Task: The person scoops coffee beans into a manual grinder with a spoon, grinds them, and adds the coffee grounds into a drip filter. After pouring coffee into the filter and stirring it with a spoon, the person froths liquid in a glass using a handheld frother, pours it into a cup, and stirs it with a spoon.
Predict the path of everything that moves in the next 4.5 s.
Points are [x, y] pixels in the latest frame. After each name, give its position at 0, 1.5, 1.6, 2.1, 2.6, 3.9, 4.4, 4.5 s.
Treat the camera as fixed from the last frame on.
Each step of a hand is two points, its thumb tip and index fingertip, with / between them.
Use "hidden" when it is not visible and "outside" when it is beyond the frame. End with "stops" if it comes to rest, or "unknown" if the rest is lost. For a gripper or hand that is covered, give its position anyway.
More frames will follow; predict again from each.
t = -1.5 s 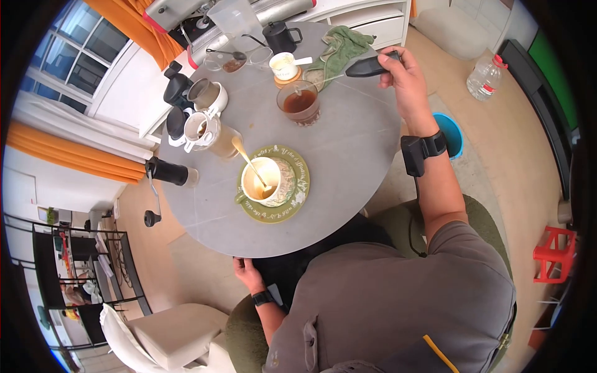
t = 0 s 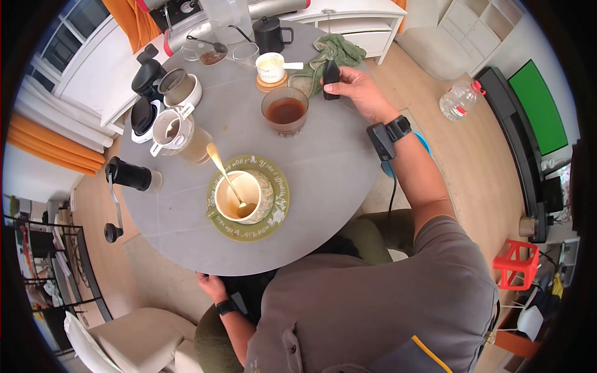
ribbed clear drinking glass: [285, 111] [285, 111] [285, 111] [281, 111] [252, 148] [229, 189] [227, 196] [225, 198]
right hand: [326, 84]/[325, 79] [298, 124]/[313, 70] [284, 132]/[299, 70] [276, 137]/[287, 76] [266, 172]/[233, 101] [260, 187]/[184, 170] [261, 189]/[180, 188] [261, 188]/[180, 194]

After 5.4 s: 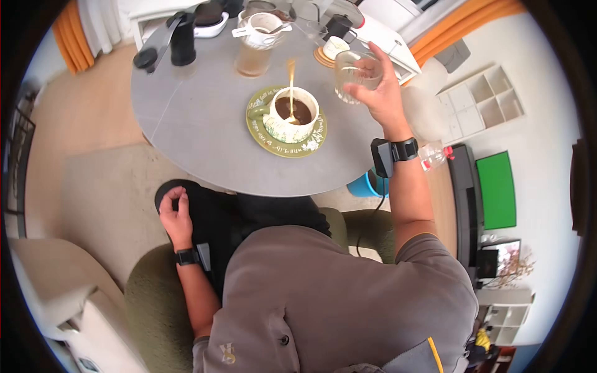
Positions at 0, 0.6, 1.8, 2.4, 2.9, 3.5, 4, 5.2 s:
ribbed clear drinking glass: [356, 76] [341, 80] stops
long gold spoon: [291, 93] [291, 93] [291, 93] [322, 84] [345, 112] [339, 119] [330, 95] [328, 91]
left hand: [182, 194]/[180, 190] [184, 193]/[182, 191] [230, 185]/[228, 177] [247, 186]/[248, 177] [281, 201]/[279, 188] [275, 228]/[277, 214] [258, 108]/[256, 96] [271, 118]/[261, 114]
right hand: [345, 89]/[367, 47] [326, 88]/[356, 63] [301, 78]/[314, 67] [322, 72]/[328, 82] [355, 106]/[348, 107] [341, 109]/[338, 108] [349, 92]/[347, 84] [345, 96]/[340, 91]

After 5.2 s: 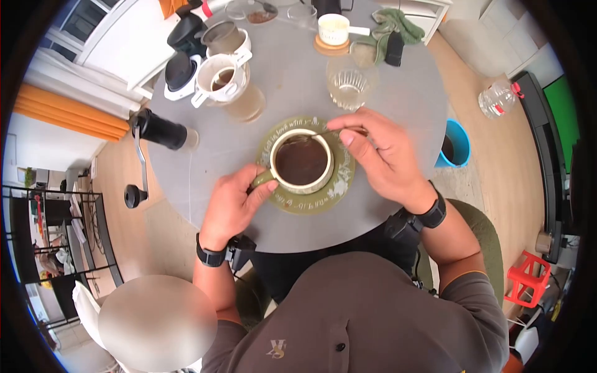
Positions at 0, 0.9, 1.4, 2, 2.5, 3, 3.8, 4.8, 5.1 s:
long gold spoon: [322, 133] [332, 144] [338, 151] [347, 168] [354, 104] [344, 10] [360, 18] [327, 155] [337, 155]
left hand: [275, 184]/[267, 178] [278, 183]/[269, 176] [278, 184]/[266, 175] [273, 181]/[264, 174] [274, 185]/[264, 177] [275, 184]/[264, 177] [274, 184]/[263, 175] [268, 179]/[270, 179] [267, 176]/[274, 186]
right hand: [345, 134]/[336, 128] [355, 147]/[347, 139] [357, 142]/[349, 139] [373, 196]/[353, 184] [401, 93]/[383, 91] [354, 5]/[353, 4] [383, 15]/[376, 15] [344, 161]/[336, 151] [351, 133]/[341, 140]

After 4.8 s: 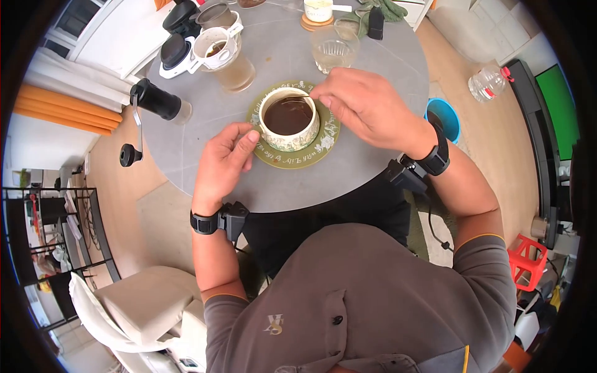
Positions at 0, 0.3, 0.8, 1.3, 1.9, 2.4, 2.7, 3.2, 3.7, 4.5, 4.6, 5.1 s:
long gold spoon: [310, 96] [319, 101] [314, 93] [312, 97] [324, 106] [318, 99] [304, 102] [320, 101] [312, 104] [318, 70] stops
right hand: [327, 104]/[318, 94] [332, 83]/[324, 90] [334, 84]/[323, 87] [328, 107]/[325, 97] [335, 88]/[326, 97] [334, 104]/[330, 98] [325, 116]/[325, 108] [326, 78]/[326, 90] [332, 82]/[322, 91] [349, 59]/[339, 62] [354, 56]/[343, 53] [357, 66]/[341, 58]

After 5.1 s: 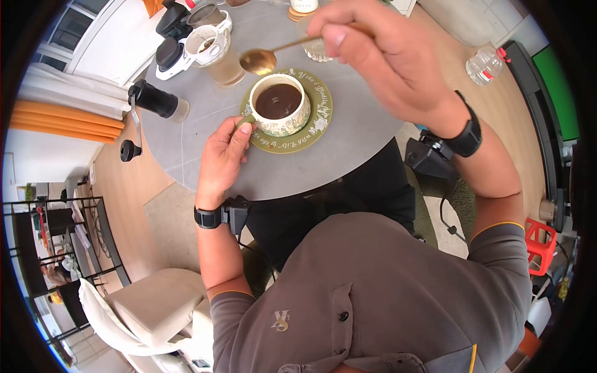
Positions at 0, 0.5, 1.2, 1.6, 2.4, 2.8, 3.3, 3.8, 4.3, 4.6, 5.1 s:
long gold spoon: [294, 44] [304, 84] [297, 82] [292, 69] outside [290, 20] [310, 70] [303, 70] [303, 48] [299, 59] [304, 74]
floral cup with green handle: [279, 104] [279, 105] [277, 110] [262, 95] [194, 17] [258, 75] [277, 97] [278, 101] [272, 100] [276, 103] [284, 105]
left hand: [248, 124]/[255, 128] [245, 118]/[257, 131] [243, 121]/[250, 137] [220, 112]/[230, 125] [107, 59]/[140, 71] [197, 93]/[216, 108] [236, 112]/[247, 127] [236, 116]/[248, 133] [230, 111]/[241, 128] [235, 108]/[244, 130] [247, 109]/[252, 131]
right hand: [328, 35]/[314, 32] [318, 68]/[310, 73] [319, 80]/[311, 76] [319, 72]/[309, 65] unknown

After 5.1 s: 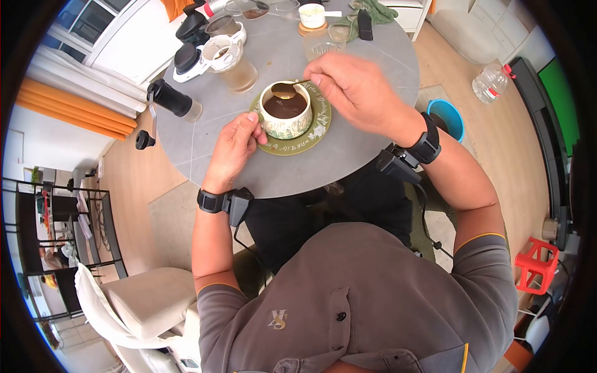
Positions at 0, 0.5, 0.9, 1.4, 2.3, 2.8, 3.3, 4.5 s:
long gold spoon: [301, 82] [307, 87] [301, 94] [297, 64] [287, 81] [301, 99] [300, 80] [302, 95]
left hand: [253, 112]/[257, 133] [252, 120]/[261, 130] [249, 119]/[260, 128] [238, 116]/[252, 126] [242, 117]/[252, 127] stops
right hand: [315, 78]/[313, 75] [314, 76]/[310, 77] [312, 75]/[306, 83] [321, 39]/[313, 48] [310, 78]/[303, 73] [314, 80]/[308, 87] [324, 57]/[316, 66] [311, 73]/[308, 82]

